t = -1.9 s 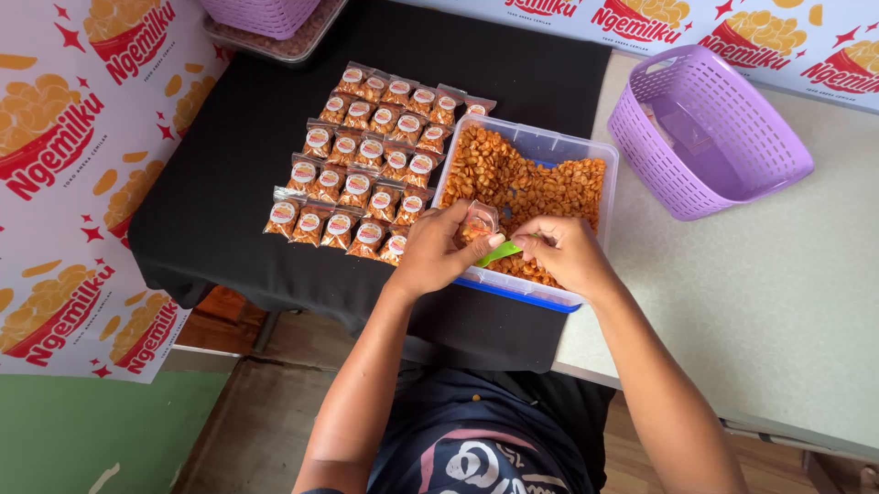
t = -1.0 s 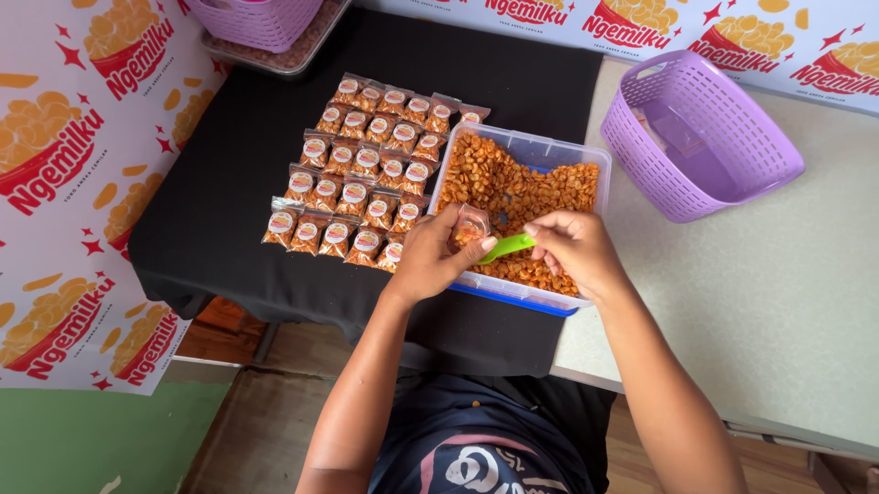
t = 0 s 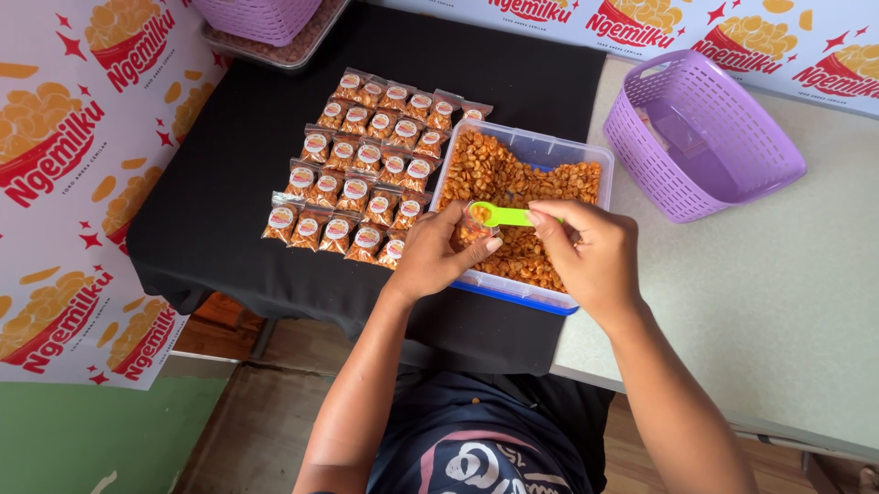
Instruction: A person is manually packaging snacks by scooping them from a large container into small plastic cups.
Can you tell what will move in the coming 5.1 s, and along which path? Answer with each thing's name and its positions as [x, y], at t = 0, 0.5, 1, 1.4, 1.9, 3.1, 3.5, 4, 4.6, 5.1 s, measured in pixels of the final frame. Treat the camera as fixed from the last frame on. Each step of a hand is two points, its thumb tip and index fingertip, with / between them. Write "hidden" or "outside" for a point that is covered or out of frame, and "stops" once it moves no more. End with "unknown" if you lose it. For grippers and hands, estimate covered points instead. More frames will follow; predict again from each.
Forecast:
green plastic measuring spoon: [507, 215] [503, 221] [504, 223] [563, 225] [570, 266] [598, 283] stops
small clear zip bag with round label: [475, 229] [477, 228] [477, 229] [477, 226] [476, 226] [481, 245] [483, 250] [486, 257] stops
left hand: [497, 246]/[480, 222] [491, 244]/[487, 222] [492, 245]/[488, 223] [494, 240]/[489, 223] [491, 241]/[487, 225] [501, 248]/[498, 239] [506, 254]/[503, 243] [504, 265]/[499, 251] [503, 261]/[500, 240] [501, 254]/[501, 244]
right hand: [536, 210]/[528, 207] [532, 218]/[519, 220] [536, 224]/[523, 226] [605, 230]/[601, 216] [602, 267]/[602, 263] [500, 251]/[498, 242] [498, 255]/[498, 243] [503, 257]/[500, 252] [509, 253]/[508, 249] [509, 257]/[511, 248]

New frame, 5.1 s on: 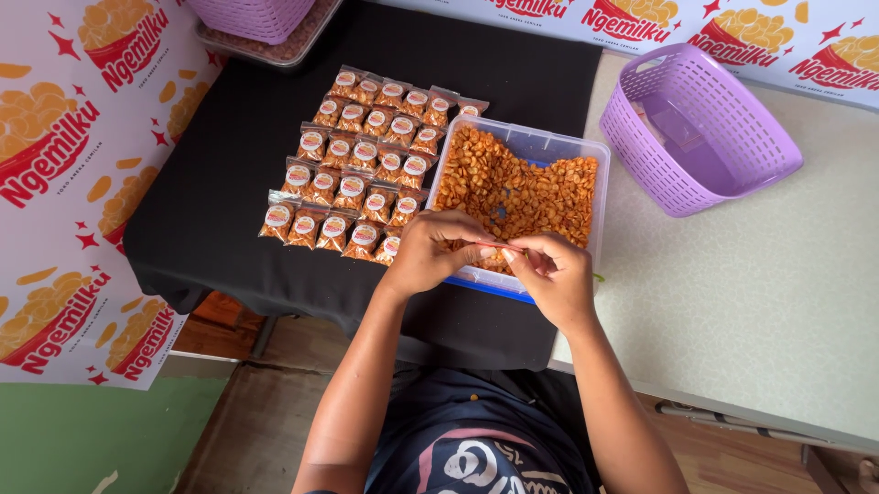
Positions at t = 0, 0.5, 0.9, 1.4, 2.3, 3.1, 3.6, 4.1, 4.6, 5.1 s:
small clear zip bag with round label: [489, 250] [486, 255] [488, 254] [503, 264] [499, 258] [494, 260] [491, 258] [492, 262] [499, 253] [503, 246]
left hand: [498, 249]/[498, 240] [497, 252]/[496, 244] [492, 250]/[492, 245] [502, 269]/[504, 246] [500, 271]/[498, 244] [504, 273]/[500, 241] [493, 270]/[496, 240] [490, 278]/[495, 230] [495, 277]/[492, 222] [497, 271]/[494, 223]
right hand: [507, 252]/[509, 243] [505, 252]/[503, 247] [503, 255]/[502, 252] [497, 258]/[502, 240] [495, 255]/[495, 244] [498, 254]/[496, 249] [496, 256]/[499, 238] [505, 256]/[510, 253] [518, 251]/[523, 215] [518, 251]/[536, 209]

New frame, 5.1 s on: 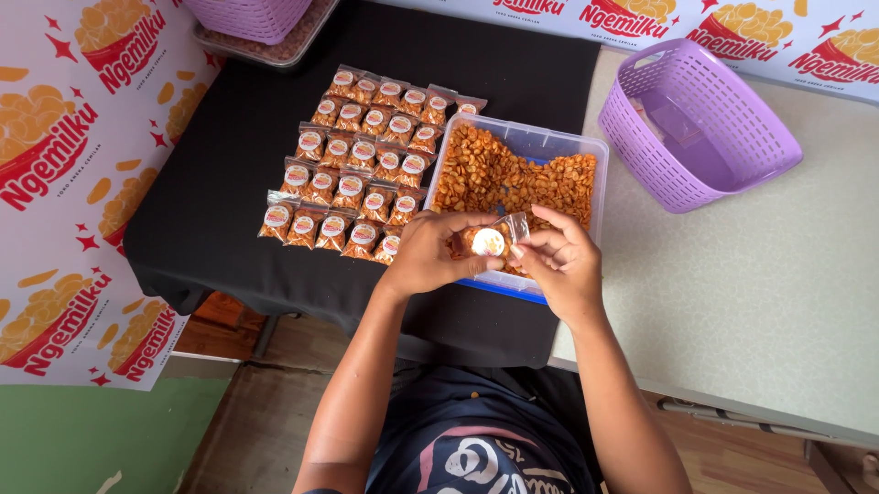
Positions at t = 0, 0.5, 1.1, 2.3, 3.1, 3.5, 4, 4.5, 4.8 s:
small clear zip bag with round label: [493, 240] [484, 242] [486, 249] [525, 136] [496, 84] stops
left hand: [497, 269]/[493, 221] [492, 261]/[494, 226] [494, 269]/[496, 237] [527, 278]/[522, 239] [518, 255]/[508, 210] [503, 216]/[490, 177] stops
right hand: [517, 249]/[535, 207] [507, 252]/[523, 217] [497, 266]/[502, 244] [530, 128]/[529, 127] [588, 76]/[596, 68] [648, 100]/[656, 104] [639, 122]/[652, 117] [661, 103]/[664, 104] [666, 113]/[653, 108]

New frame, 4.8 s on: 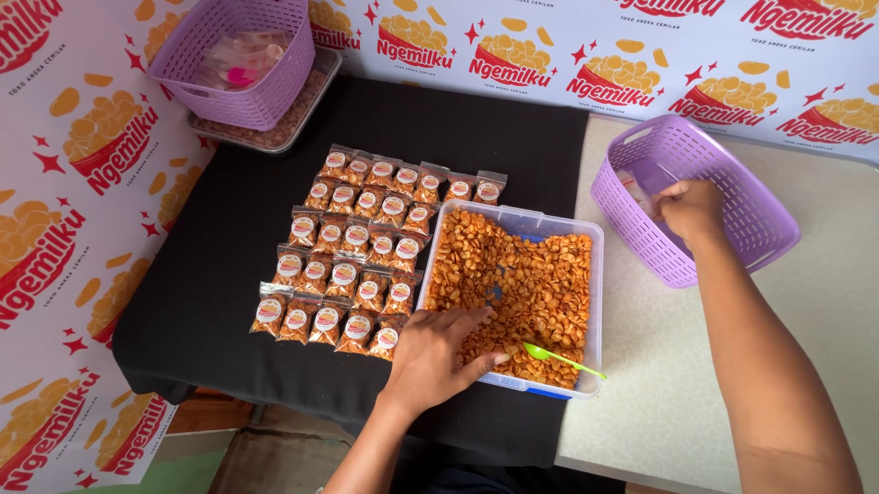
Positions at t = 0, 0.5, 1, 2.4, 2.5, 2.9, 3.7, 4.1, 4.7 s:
small clear zip bag with round label: hidden hidden [651, 205] [506, 317] [501, 326] [491, 331] [486, 343] [488, 340] [490, 331]
left hand: [501, 356]/[486, 308] [502, 356]/[487, 309] [503, 356]/[486, 310] [493, 347]/[501, 324] [489, 345]/[497, 333] [492, 341]/[487, 336] [501, 356]/[482, 353] [498, 359]/[482, 345] [500, 367]/[489, 348]
right hand: [663, 206]/[650, 201] [641, 208]/[649, 192] [650, 199]/[644, 196] [537, 307]/[514, 311] [527, 316]/[510, 311] [495, 341]/[510, 326] [482, 359]/[482, 342] [498, 349]/[497, 355] [507, 351]/[507, 357]

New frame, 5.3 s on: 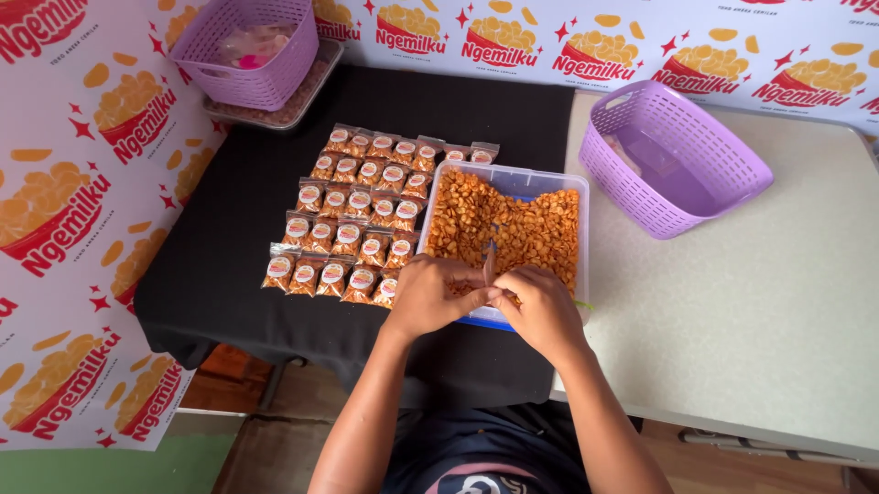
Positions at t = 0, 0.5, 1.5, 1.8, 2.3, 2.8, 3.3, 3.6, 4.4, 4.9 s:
small clear zip bag with round label: [490, 269] [500, 265] [472, 265] [479, 269] [480, 263] [486, 273] [493, 270] [488, 266] [482, 275] [485, 273]
left hand: [495, 295]/[487, 283] [485, 288]/[484, 286] [485, 296]/[475, 293] [496, 299]/[484, 291] [484, 287]/[475, 288] [487, 286]/[470, 293] [493, 291]/[486, 259] [491, 304]/[511, 233] [493, 302]/[504, 257] [495, 301]/[503, 251]
right hand: [494, 294]/[499, 295] [483, 294]/[487, 288] [486, 287]/[482, 290] [492, 286]/[492, 292] [495, 282]/[500, 294] [501, 285]/[508, 296] [503, 283]/[508, 288] [505, 282]/[502, 282] stops

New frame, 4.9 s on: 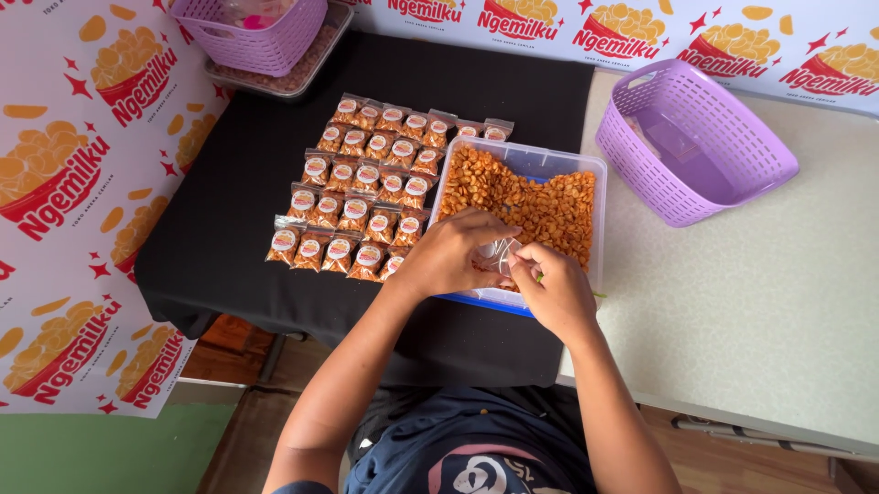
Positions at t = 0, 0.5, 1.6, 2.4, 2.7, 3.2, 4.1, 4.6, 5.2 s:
green plastic measuring spoon: [538, 277] [538, 277] [556, 262] [527, 264] [521, 260] [513, 264] [510, 267] [528, 246] [538, 228]
small clear zip bag with round label: [496, 255] [493, 246] [485, 227] [487, 229] [488, 229] [489, 232] [488, 231] [481, 223] [488, 235]
left hand: [505, 284]/[516, 233] [499, 278]/[508, 225] [508, 247]/[498, 202] [511, 253]/[502, 208] [511, 253]/[502, 208] [508, 256]/[502, 209] [509, 257]/[501, 211] [505, 245]/[493, 203] [509, 261]/[501, 216]
right hand: [512, 261]/[513, 265] [567, 271]/[578, 267] [571, 270]/[561, 258] [541, 267]/[531, 258] [535, 262]/[527, 253] [514, 267]/[508, 256] [530, 255]/[520, 254] [551, 230]/[544, 224] [563, 223]/[558, 212]

